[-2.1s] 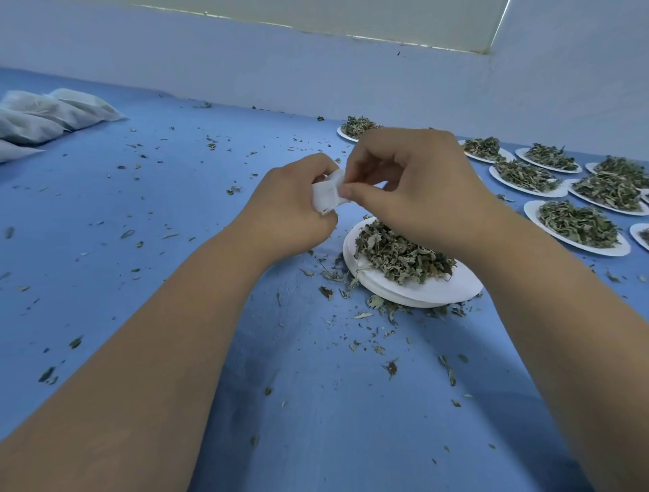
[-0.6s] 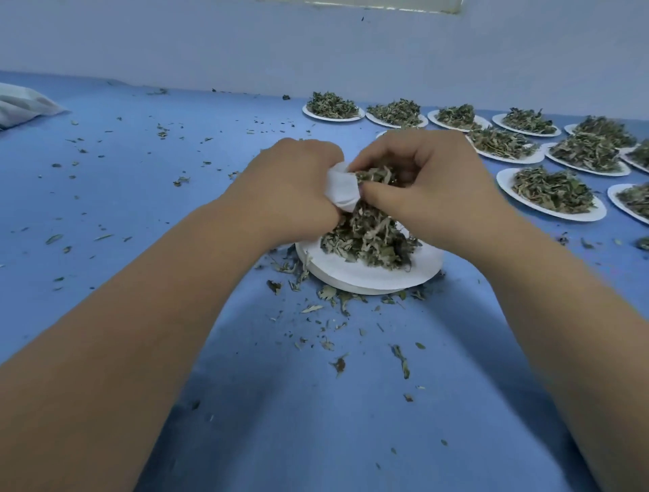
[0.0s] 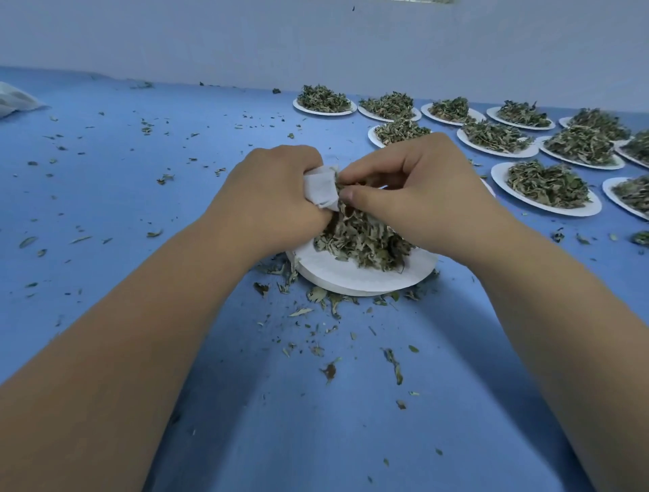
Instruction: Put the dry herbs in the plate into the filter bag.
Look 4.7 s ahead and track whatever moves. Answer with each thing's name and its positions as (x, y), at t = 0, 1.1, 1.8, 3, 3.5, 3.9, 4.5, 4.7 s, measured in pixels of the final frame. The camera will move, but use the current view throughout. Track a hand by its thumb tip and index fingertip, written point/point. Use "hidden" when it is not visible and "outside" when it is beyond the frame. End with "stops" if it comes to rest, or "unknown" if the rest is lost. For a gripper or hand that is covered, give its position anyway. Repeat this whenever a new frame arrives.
white filter bag: (320, 189) (294, 174) (322, 195) (333, 209) (333, 207) (326, 197) stops
bunch of dry herbs: (363, 233) (359, 236) (362, 183) (368, 185) (353, 177) (345, 190) (368, 239) (368, 239)
left hand: (323, 198)/(306, 195) (288, 185)/(278, 181) (310, 207)/(303, 199) (328, 220)/(330, 194) (334, 213)/(342, 113) (323, 211)/(320, 102) (321, 210)/(328, 100) (323, 200)/(333, 96)
right hand: (343, 192)/(335, 180) (337, 209)/(330, 172) (340, 200)/(343, 180) (341, 207)/(336, 192) (345, 195)/(355, 166) (365, 189)/(338, 173) (349, 199)/(322, 182) (337, 205)/(319, 179)

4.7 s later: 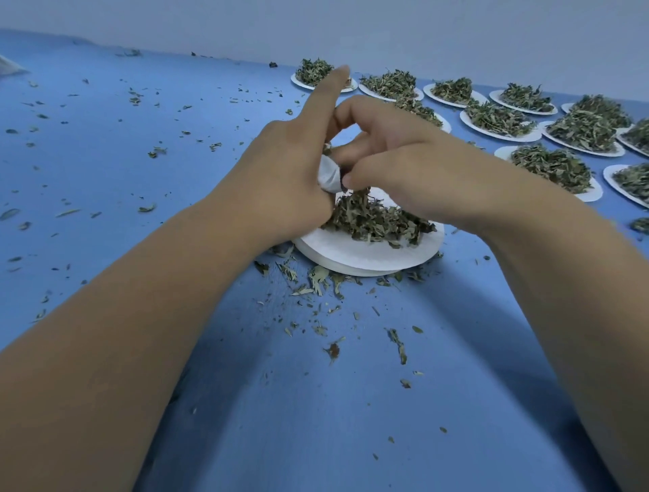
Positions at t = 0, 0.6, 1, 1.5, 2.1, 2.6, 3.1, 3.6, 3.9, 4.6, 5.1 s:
white filter bag: (329, 173) (304, 163) (299, 169) (298, 159) (315, 176) (326, 183) (319, 160) (339, 157) (351, 152) (344, 135) (332, 143)
bunch of dry herbs: (377, 219) (353, 211) (355, 212) (370, 184) (343, 156) (344, 179) (350, 156) (346, 151) (358, 160) (347, 161) hidden
left hand: (326, 177)/(340, 64) (327, 188)/(307, 134) (329, 194)/(291, 187) (310, 180)/(288, 168) (314, 191)/(298, 177) (324, 193)/(321, 187) (322, 171)/(343, 100) (325, 153)/(323, 148) (340, 163)/(339, 157) (330, 148)/(325, 137) (322, 161)/(326, 101)
right hand: (343, 181)/(324, 153) (334, 225)/(325, 204) (332, 228)/(339, 189) (345, 190)/(352, 190) (334, 179)/(340, 167) (342, 183)/(359, 146) (350, 171)/(348, 132) (343, 160)/(354, 139) (365, 157)/(356, 143) (345, 143)/(343, 130) (328, 159)/(339, 151)

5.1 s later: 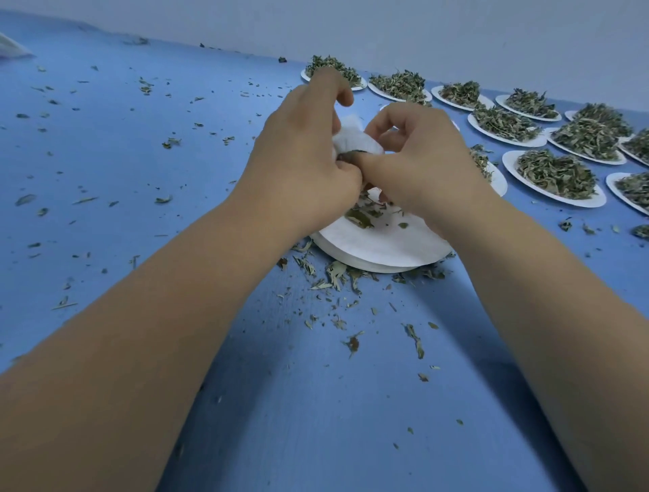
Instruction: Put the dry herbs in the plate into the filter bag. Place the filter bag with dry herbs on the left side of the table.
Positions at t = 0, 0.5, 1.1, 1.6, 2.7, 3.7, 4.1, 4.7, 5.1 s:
white filter bag: (354, 140) (337, 133) (336, 167) (336, 166) (309, 130) (272, 100) (261, 93) outside outside
left hand: (344, 158)/(351, 98) (326, 160)/(355, 63) (328, 183)/(324, 175) (333, 191)/(319, 178) (318, 151)/(299, 143) (293, 111)/(274, 125) (271, 103)/(265, 114) outside outside
right hand: (349, 156)/(360, 148) (344, 124)/(353, 140) (344, 223)/(355, 250) (394, 270)/(364, 259) (317, 113)/(313, 111) (294, 54)/(278, 61) (281, 59)/(257, 61) outside outside

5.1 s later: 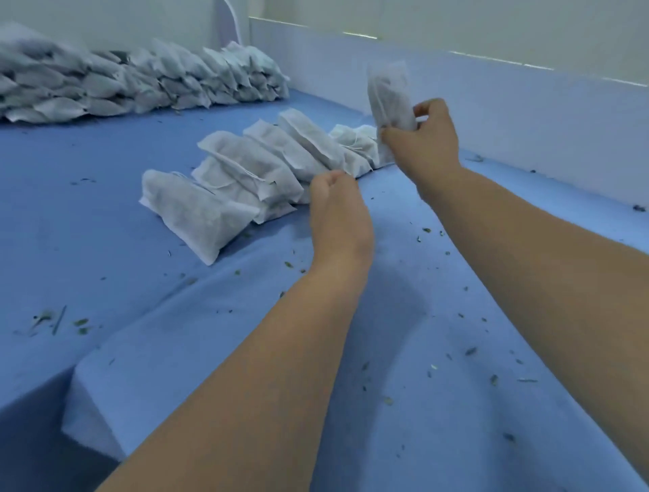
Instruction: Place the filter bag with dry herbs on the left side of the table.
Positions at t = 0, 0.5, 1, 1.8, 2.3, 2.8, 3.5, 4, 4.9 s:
white filter bag: (391, 107) (355, 141) hidden hidden hidden hidden hidden hidden hidden
left hand: (346, 182)/(354, 175) (412, 214)/(413, 198) outside outside outside outside unknown
right hand: (386, 128)/(407, 117) (407, 169)/(416, 148) outside outside unknown

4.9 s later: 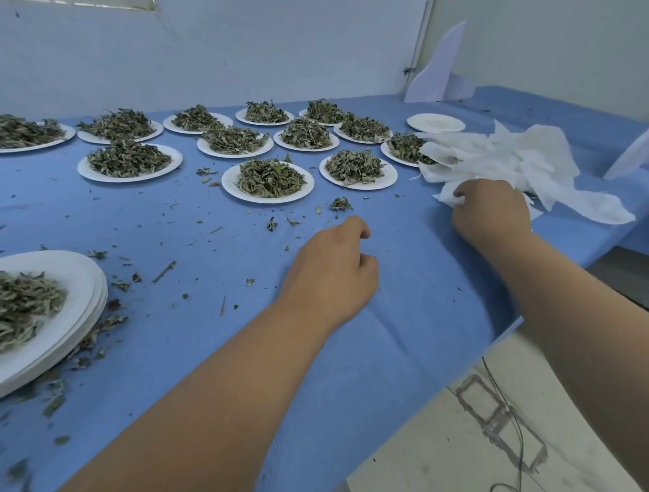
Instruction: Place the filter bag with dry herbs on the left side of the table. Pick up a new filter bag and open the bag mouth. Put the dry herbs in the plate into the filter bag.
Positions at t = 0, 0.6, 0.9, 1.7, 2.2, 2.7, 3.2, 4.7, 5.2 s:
white filter bag: (452, 193) (414, 156) (335, 147) outside outside outside outside outside outside
bunch of dry herbs: (25, 307) (25, 307) (25, 307) (25, 307) (25, 307) (25, 307) (25, 307) outside outside
left hand: (357, 249)/(364, 231) (358, 235)/(368, 231) (286, 153)/(295, 158) outside outside outside outside outside outside
right hand: (472, 210)/(464, 203) (430, 160)/(427, 162) (352, 128)/(342, 120) outside outside outside outside outside outside

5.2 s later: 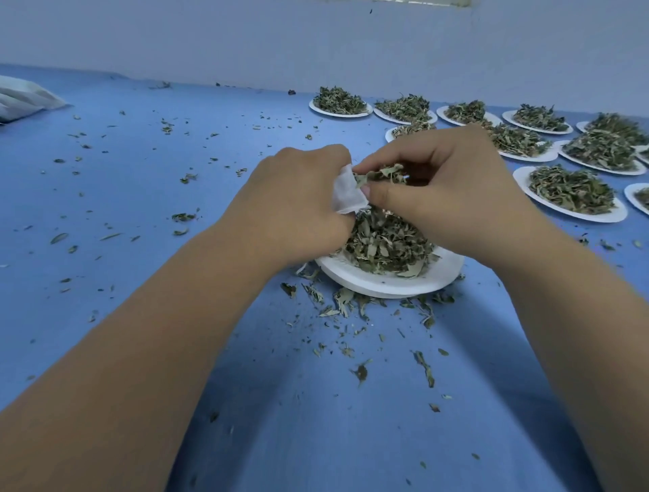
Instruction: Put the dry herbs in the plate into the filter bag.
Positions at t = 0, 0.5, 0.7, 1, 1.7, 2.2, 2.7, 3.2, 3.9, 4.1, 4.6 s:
white filter bag: (349, 192) (346, 195) (347, 195) (344, 196) (334, 183) (340, 190) (332, 182) (311, 183) (342, 196) stops
bunch of dry herbs: (386, 225) (385, 232) (382, 243) (382, 243) (382, 243) (382, 243) (382, 243) (382, 233) (380, 228) (379, 228) (378, 235)
left hand: (341, 210)/(330, 194) (331, 212)/(328, 199) (333, 205)/(329, 197) (332, 208)/(327, 195) (331, 193)/(340, 174) (329, 199)/(331, 188) (330, 189)/(328, 184) (319, 203)/(297, 191) (339, 209)/(328, 199) (338, 205)/(329, 197) (335, 210)/(343, 178)
right hand: (368, 191)/(358, 177) (375, 188)/(350, 181) (360, 191)/(352, 177) (355, 179)/(365, 174) (378, 177)/(353, 159) (360, 189)/(355, 179) (354, 190)/(343, 165) (376, 224)/(369, 208) (358, 193)/(357, 186) (365, 195)/(347, 182) (365, 201)/(357, 182)

